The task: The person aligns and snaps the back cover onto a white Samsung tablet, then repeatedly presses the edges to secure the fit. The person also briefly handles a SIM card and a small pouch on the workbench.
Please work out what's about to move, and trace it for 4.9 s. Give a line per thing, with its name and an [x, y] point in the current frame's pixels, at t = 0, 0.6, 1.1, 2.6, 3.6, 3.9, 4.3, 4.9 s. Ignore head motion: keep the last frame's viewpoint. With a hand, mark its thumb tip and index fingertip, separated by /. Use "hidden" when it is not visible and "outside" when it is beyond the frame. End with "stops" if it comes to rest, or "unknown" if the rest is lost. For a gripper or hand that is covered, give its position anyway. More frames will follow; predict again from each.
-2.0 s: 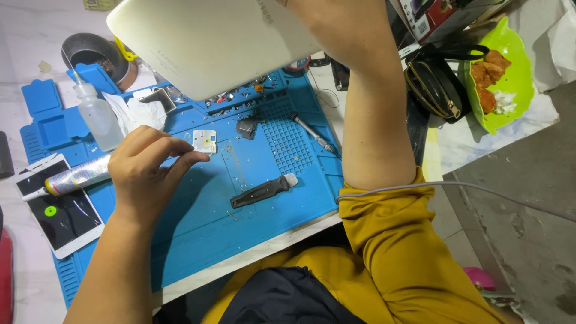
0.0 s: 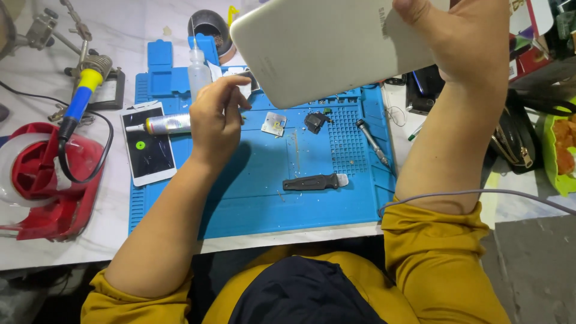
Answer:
white Samsung tablet: [337, 47] [305, 85] [285, 73] [285, 74] [290, 77] [292, 79] stops
small black zip pouch: [515, 137] [515, 137] [515, 137] [519, 131] [525, 129] [532, 132] [530, 134] [522, 138]
purple banknote: hidden hidden hidden hidden hidden [548, 140] [537, 132] [544, 132]
left hand: [235, 92]/[247, 86] [271, 112]/[262, 104] [244, 92]/[247, 102] [250, 92]/[252, 98] [249, 92]/[251, 99] [251, 95]/[251, 104] [255, 96]/[256, 103] [256, 97]/[255, 105]
right hand: [398, 7]/outside [337, 46]/outside outside [540, 147]/[537, 139] [541, 149]/[552, 152] [556, 134]/[563, 147] [574, 128]/[565, 134] outside

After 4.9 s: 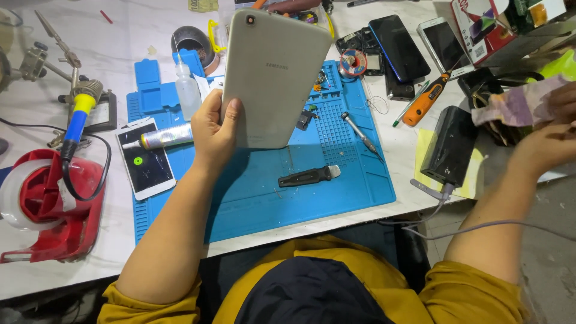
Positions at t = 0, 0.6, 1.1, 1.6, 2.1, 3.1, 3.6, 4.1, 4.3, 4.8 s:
white Samsung tablet: [273, 81] [266, 80] [265, 79] [264, 81] [266, 80] [253, 83] [250, 83] [262, 80] stops
purple banknote: [517, 103] hidden hidden hidden hidden hidden hidden outside [527, 109] [524, 104]
pink banknote: hidden hidden hidden hidden outside [558, 88] [558, 88] [558, 88] hidden hidden
left hand: [237, 102]/[238, 110] [235, 101]/[235, 110] [234, 100]/[235, 110] [232, 100]/[232, 110] [234, 101]/[236, 108] [225, 100]/[227, 109] [225, 100]/[228, 108] [230, 99]/[230, 111] [231, 99]/[227, 116] [231, 100]/[235, 102]
right hand: [569, 120]/[573, 112] [506, 119]/[517, 112] [496, 121]/[514, 106] [532, 111]/[545, 115] outside outside unknown

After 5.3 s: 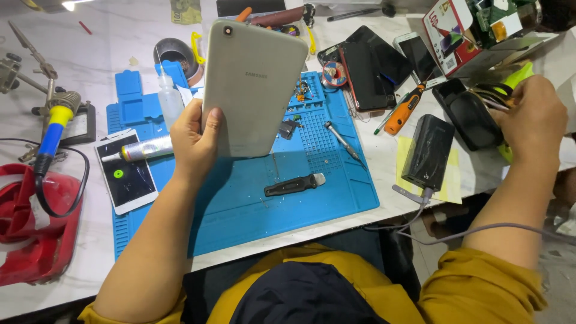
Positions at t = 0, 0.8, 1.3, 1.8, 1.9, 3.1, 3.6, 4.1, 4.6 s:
white Samsung tablet: [253, 90] [255, 90] [260, 93] [261, 94] [261, 95] [252, 107] [262, 104] [250, 95] [252, 91]
left hand: [217, 110]/[212, 126] [220, 110]/[219, 122] [224, 112]/[222, 125] [223, 112]/[225, 121] [223, 112]/[225, 121] [220, 119]/[225, 123] [229, 116]/[235, 123] [214, 108]/[222, 119] [219, 107]/[228, 114]
right hand: [492, 113]/[519, 102] [473, 109]/[503, 120] [477, 120]/[485, 110] [530, 209]/[549, 191] [477, 233]/[494, 195] unknown

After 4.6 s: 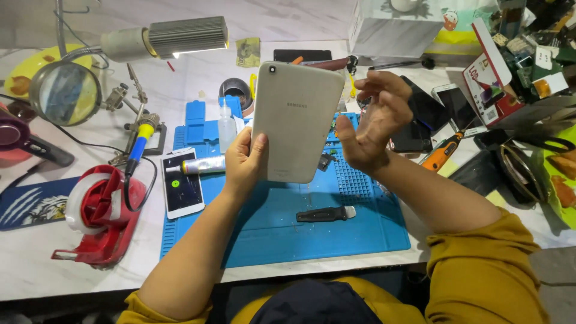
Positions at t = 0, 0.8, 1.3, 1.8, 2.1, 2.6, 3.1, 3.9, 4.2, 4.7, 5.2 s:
white Samsung tablet: [294, 121] [304, 96] [316, 88] [321, 87] [297, 105] [273, 142] [273, 150] [300, 120] [308, 117] [310, 118] [304, 119]
left hand: [265, 133]/[271, 139] [274, 134]/[278, 128] [277, 139]/[280, 131] [275, 138]/[277, 132] [270, 134]/[273, 132] [253, 119]/[258, 122] [261, 124]/[266, 126] [283, 157]/[283, 145] [290, 168]/[290, 155] [292, 166]/[289, 155] [293, 169]/[301, 154]
right hand: [336, 118]/[375, 100] [313, 144]/[318, 123] [318, 140]/[328, 115] [312, 150]/[325, 122] [326, 138]/[322, 120] [307, 152]/[298, 150] [304, 151]/[298, 158] [333, 126]/[320, 124] [339, 123]/[326, 125] stops

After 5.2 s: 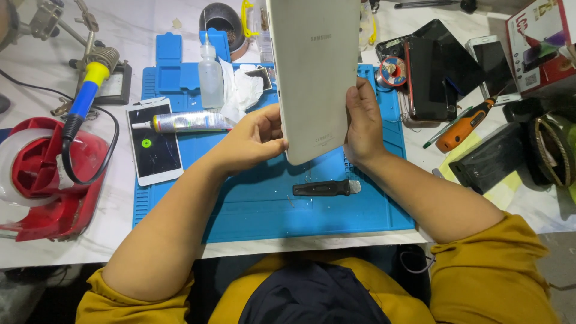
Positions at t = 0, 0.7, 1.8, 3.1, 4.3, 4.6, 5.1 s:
white Samsung tablet: [314, 76] [323, 61] [281, 120] [258, 100] [254, 97] [253, 97] [248, 95]
left hand: [296, 142]/[307, 124] [291, 132]/[281, 129] [273, 170]/[280, 69] [302, 149]/[194, 62] [296, 148]/[196, 57] [295, 147]/[196, 58] [291, 143]/[192, 57]
right hand: [356, 83]/[340, 83] [359, 79]/[343, 81] [318, 106]/[307, 105] [309, 165]/[302, 150] [312, 164]/[300, 146] [312, 161]/[301, 146] [310, 166]/[299, 146]

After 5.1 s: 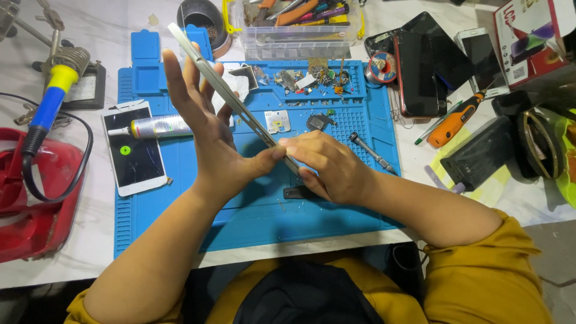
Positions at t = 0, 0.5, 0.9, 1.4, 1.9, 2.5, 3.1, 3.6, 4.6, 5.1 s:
white Samsung tablet: [234, 101] [244, 107] [255, 93] [260, 97] [257, 94] [245, 99] [240, 96] [258, 119] [234, 110] [256, 86]
left hand: [283, 151]/[170, 63] [273, 134]/[181, 66] [305, 155]/[225, 79] [302, 145]/[221, 73] [295, 149]/[221, 73] [289, 158]/[215, 78] [303, 169]/[209, 82] [307, 183]/[215, 87] [267, 147]/[190, 83] [199, 104]/[176, 60]
right hand: [303, 172]/[291, 153] [307, 177]/[285, 144] [310, 168]/[291, 135] [314, 158]/[295, 127] [310, 185]/[292, 135] [305, 170]/[323, 168] [305, 169]/[325, 168] [307, 182]/[330, 174] [295, 172]/[310, 160] [319, 142]/[313, 125]

